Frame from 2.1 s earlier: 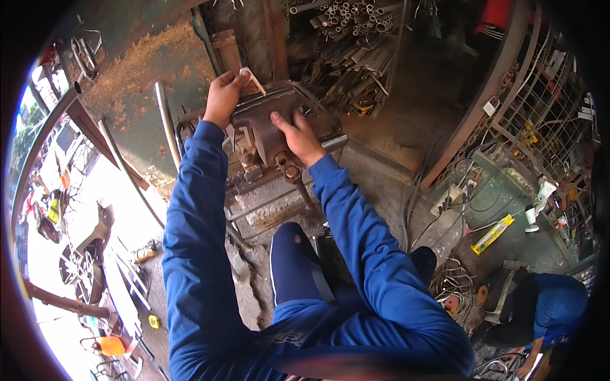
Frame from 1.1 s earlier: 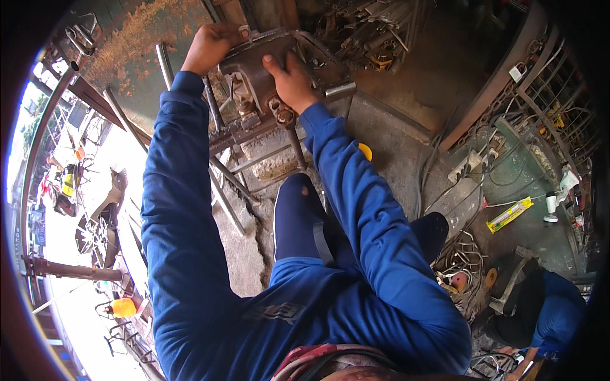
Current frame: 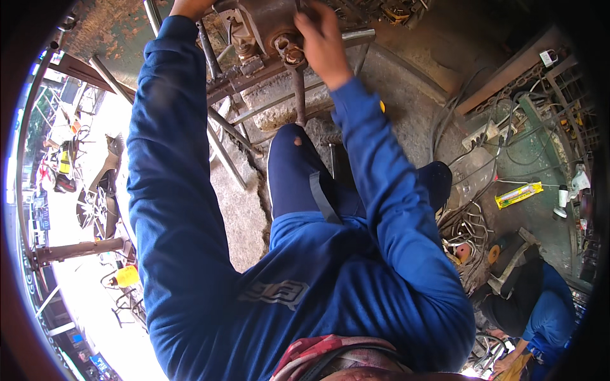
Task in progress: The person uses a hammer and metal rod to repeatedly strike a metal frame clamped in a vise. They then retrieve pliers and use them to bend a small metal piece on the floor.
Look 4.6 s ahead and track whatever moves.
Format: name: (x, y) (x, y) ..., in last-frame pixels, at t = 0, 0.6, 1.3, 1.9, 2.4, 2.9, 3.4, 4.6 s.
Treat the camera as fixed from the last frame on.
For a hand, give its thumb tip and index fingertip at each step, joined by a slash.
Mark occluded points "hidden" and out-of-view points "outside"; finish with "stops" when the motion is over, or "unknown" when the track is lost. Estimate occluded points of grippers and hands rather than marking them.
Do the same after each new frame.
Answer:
vise handle bar: (299, 95) (252, 86) (289, 89) (306, 92) (335, 72) (278, 111) (282, 78) (332, 46)
right hand: (306, 21)/(310, 9) (213, 122)/(198, 126) (190, 60)/(176, 24) (298, 121)/(303, 110) (348, 81)/(355, 80) (258, 140)/(263, 121) (288, 54)/(299, 48) (372, 14)/(391, 22)

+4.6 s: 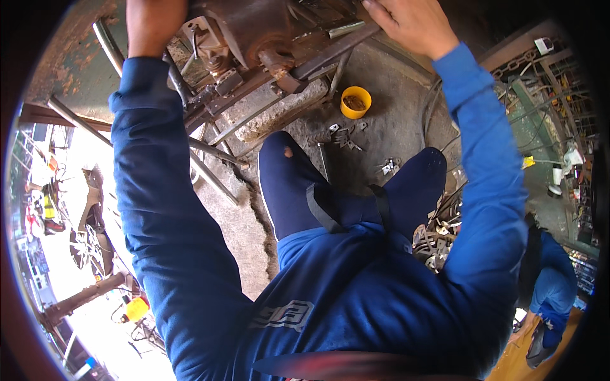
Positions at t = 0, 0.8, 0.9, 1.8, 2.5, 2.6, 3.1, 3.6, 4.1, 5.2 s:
steel hammer: (324, 158) (324, 158) (324, 158) (324, 158) (371, 138) (423, 113) (445, 53) outside (474, 89) (399, 17)
vise handle bar: (332, 53) (333, 33) (327, 65) (256, 133) stops
right hand: (371, 8)/(391, 16) outside (358, 19)/(366, 12) (337, 165)/(347, 159) (372, 140)/(373, 154) (427, 124)/(416, 137) (459, 59)/(450, 74) (437, 43)/(410, 52) (445, 129)/(425, 107) (358, 51)/(354, 37)

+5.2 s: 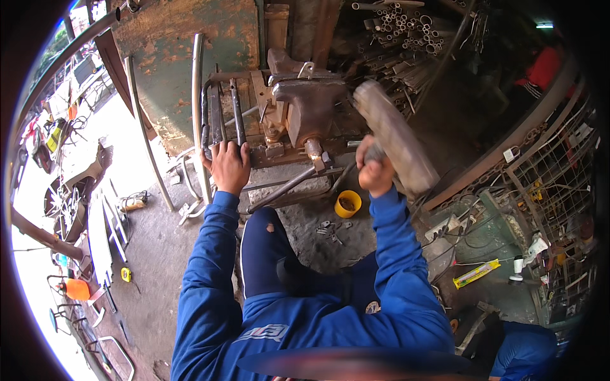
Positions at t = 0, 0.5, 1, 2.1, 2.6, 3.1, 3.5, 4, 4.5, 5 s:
steel hammer: (389, 141) (394, 129) (337, 86) (393, 84) (379, 77) (419, 77) (350, 86) (386, 113) (389, 220) (403, 200)
left hand: (244, 146)/(235, 151) (244, 145)/(235, 150) (244, 146)/(235, 151) (246, 145)/(237, 147) (248, 146)/(236, 148) (248, 146)/(237, 148) (250, 147)/(237, 146) (251, 147)/(239, 149) (226, 146)/(217, 153) (194, 162)/(183, 163)
right hand: (362, 157)/(363, 148) (373, 145)/(361, 139) (358, 112)/(355, 125) (405, 99)/(377, 123) (393, 98)/(371, 120) (421, 98)/(386, 115) (364, 97)/(353, 125) (396, 125)/(373, 143) (380, 230)/(378, 226) (401, 210)/(395, 206)

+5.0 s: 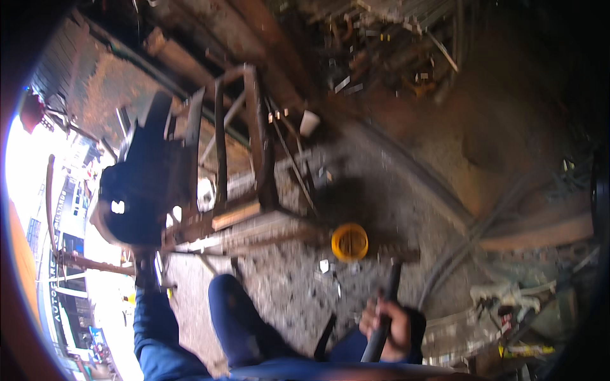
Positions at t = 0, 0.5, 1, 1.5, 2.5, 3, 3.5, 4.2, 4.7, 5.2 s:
small metal tab with hole: (88, 190) (88, 190) (88, 190) (88, 190) (88, 190) (88, 190) (88, 190) (88, 190) (88, 190) (110, 166)
steel hammer: (391, 286) (383, 280) (336, 291) (42, 268) (55, 323) (116, 358) (126, 338) (308, 280) (290, 269) (296, 284)
vise handle bar: (168, 283) (168, 283) (168, 283) (168, 283) (164, 286) (152, 295) (152, 295) (152, 295) (152, 295) (157, 276)
left hand: (141, 238)/(141, 236) (157, 235)/(153, 234) (157, 223)/(160, 233) (159, 228)/(160, 230) (184, 275)/(195, 266) (278, 302)/(280, 299) (281, 330)/(287, 320) (210, 316)/(211, 310) (83, 206)/(84, 194) (101, 161)/(119, 153)
right hand: (383, 302)/(378, 290) (385, 260)/(375, 264) (314, 310)/(336, 273) (57, 291)/(90, 283) (92, 344)/(108, 318) (139, 362)/(142, 349) (152, 350)/(159, 336) (299, 288)/(305, 292) (287, 272)/(293, 265) (134, 332)/(123, 317)

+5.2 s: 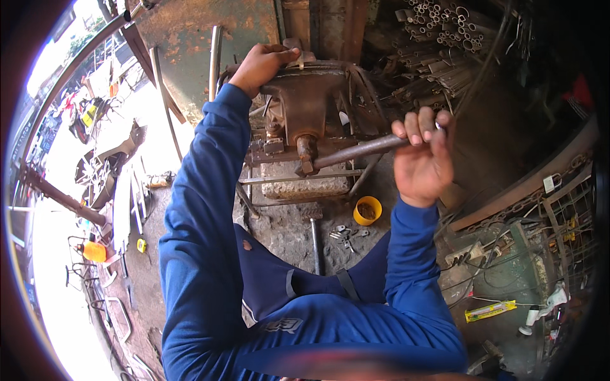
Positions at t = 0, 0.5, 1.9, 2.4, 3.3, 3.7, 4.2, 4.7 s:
vise handle bar: (362, 150) (351, 170) (293, 187) (293, 187) hidden hidden hidden hidden
left hand: (299, 52)/(297, 58) (302, 52)/(297, 58) (338, 258)/(335, 260) (360, 280)/(358, 280) (220, 348)/(229, 338) (139, 336)/(145, 326) (108, 335)/(111, 327) (144, 376)/(147, 370)
right hand: (439, 149)/(443, 138) (411, 158)/(421, 160) (382, 260)/(387, 251) (413, 278)/(419, 279) (422, 335)/(419, 328) (346, 266)/(351, 269) (199, 218)/(208, 222) (75, 183)/(78, 184)

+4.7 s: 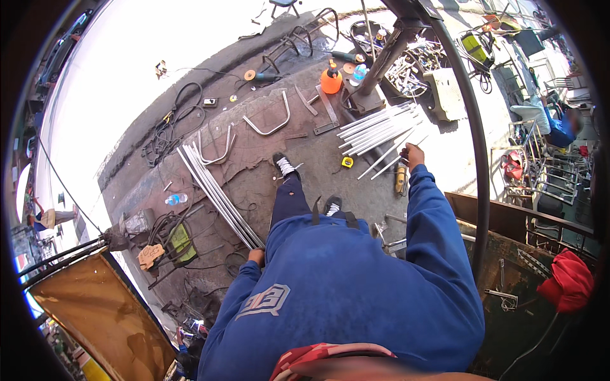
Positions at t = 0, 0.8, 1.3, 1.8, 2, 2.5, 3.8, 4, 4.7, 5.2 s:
left hand: (263, 253)/(265, 246) (196, 108)/(204, 103) (203, 125)/(210, 124) (228, 40)/(237, 39) (221, 49)/(229, 52) (219, 60)/(221, 61) outside outside unknown
right hand: (406, 146)/(404, 145) (391, 78)/(390, 81) (417, 58)/(424, 64) (415, 73)/(423, 77) (414, 76)/(422, 79) (431, 73)/(436, 84) outside outside outside outside

